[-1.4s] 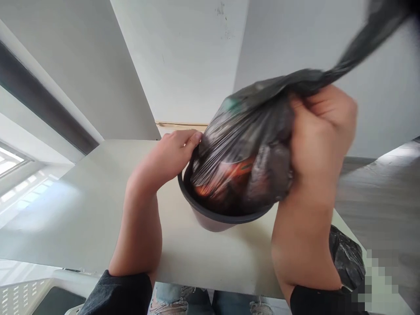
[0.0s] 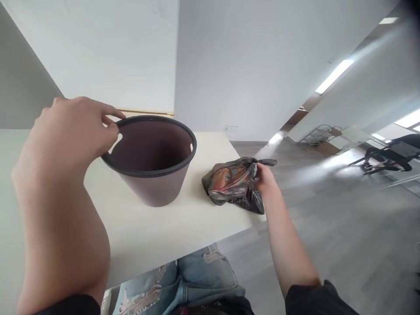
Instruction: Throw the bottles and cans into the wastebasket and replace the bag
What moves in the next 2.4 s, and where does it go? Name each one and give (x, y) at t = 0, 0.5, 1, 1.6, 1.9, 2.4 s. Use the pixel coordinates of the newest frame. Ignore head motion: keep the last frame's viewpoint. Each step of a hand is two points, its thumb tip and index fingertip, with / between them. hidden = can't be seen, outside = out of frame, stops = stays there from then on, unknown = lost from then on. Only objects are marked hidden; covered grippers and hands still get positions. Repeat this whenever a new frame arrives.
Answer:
black bag of bottles and cans: (228, 181) (209, 177) stops
empty black bin liner: (253, 202) (247, 201) (256, 187) (111, 59) (94, 79) (137, 112)
left hand: (123, 126)/(126, 120) (116, 131)/(127, 123) (115, 106)/(118, 110) (71, 56)/(79, 90) outside outside/(33, 27)
right hand: (252, 164)/(252, 167) (251, 198)/(253, 195) (271, 187)/(261, 182) (187, 71)/(182, 87) (194, 129)/(195, 133) (172, 88)/(172, 110)

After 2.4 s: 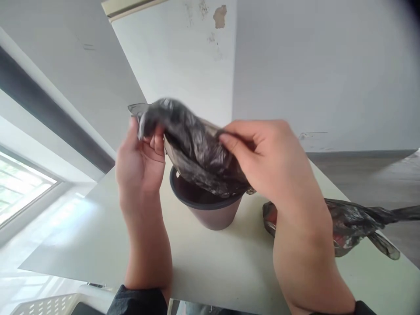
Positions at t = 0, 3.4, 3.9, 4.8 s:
empty black bin liner: (197, 151) (203, 133) (170, 190) (171, 158)
left hand: (132, 114)/(148, 117) (153, 116)/(143, 148) (119, 120)/(134, 128) (96, 125)/(98, 131)
right hand: (226, 132)/(225, 151) (287, 109)/(276, 86) (249, 233)/(259, 245) (268, 143)/(247, 137)

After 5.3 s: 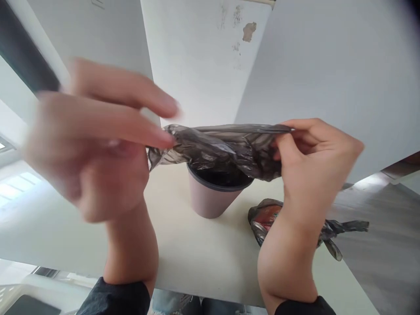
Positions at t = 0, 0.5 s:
left hand: (189, 132)/(197, 140) (228, 179)/(236, 194)
right hand: (286, 135)/(274, 128) (283, 127)/(271, 131)

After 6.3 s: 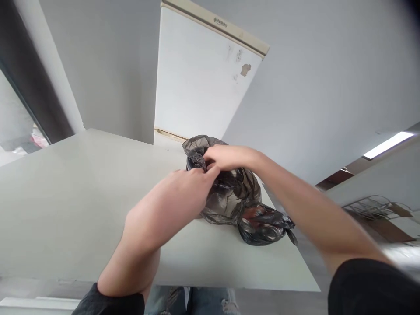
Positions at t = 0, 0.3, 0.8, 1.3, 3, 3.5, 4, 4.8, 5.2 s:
mauve wastebasket with dark rim: (213, 206) (213, 206) (213, 206) (213, 206) (213, 206) (218, 183) (220, 181) (235, 182) (238, 182)
empty black bin liner: (224, 188) (214, 180) (207, 171) (212, 180) (220, 182) (223, 177) (221, 166) (240, 168) (241, 168)
left hand: (197, 190)/(206, 187) (189, 170)/(184, 179) unknown
right hand: (208, 172)/(207, 174) (232, 164)/(225, 159) (238, 144)/(226, 147) (236, 155)/(234, 173) (239, 189)/(228, 186) (230, 188)/(226, 195) (240, 180)/(233, 184) (251, 179)/(243, 177) (258, 176)/(254, 175)

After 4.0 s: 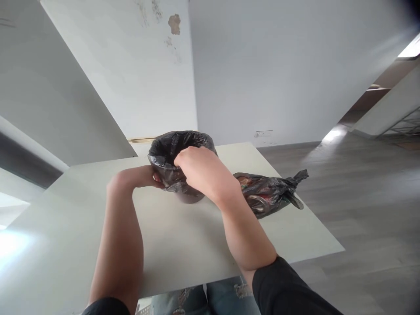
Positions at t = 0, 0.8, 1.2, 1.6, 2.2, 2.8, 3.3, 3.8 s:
mauve wastebasket with dark rim: (186, 175) (202, 169) (212, 165) (232, 155) stops
black bag of bottles and cans: (262, 194) (262, 194) (262, 194) (262, 194) (229, 197) (176, 187) (186, 175) (183, 178)
empty black bin liner: (178, 159) (198, 153) (207, 150) (235, 143) stops
left hand: (163, 187)/(160, 179) (164, 178)/(157, 190) (159, 180)/(151, 190) (164, 186)/(153, 195) (172, 187)/(168, 196) (144, 176)/(153, 176) (180, 190)/(183, 186) (163, 180)/(159, 179)
right hand: (193, 170)/(186, 177) (214, 160)/(206, 161) (228, 152)/(224, 151) (264, 144)/(254, 132) (249, 195)/(243, 194) (191, 191)/(188, 180) (190, 191)/(189, 192) (189, 193)/(187, 180)

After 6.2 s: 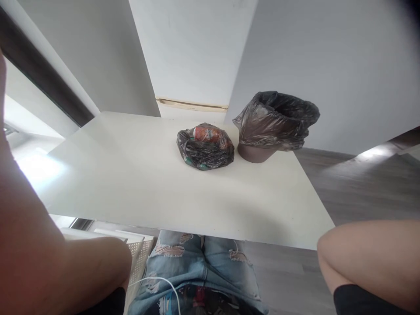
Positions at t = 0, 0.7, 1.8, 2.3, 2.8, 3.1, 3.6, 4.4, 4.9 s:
black bag of bottles and cans: (205, 146) (205, 146) (203, 152) (200, 151) (201, 153) (201, 156) (203, 154) (205, 150) (213, 155)
clear plastic bottle with teal cap: hidden hidden (196, 158) (196, 158) (215, 158) (219, 146) (169, 141) (105, 134) (106, 130)

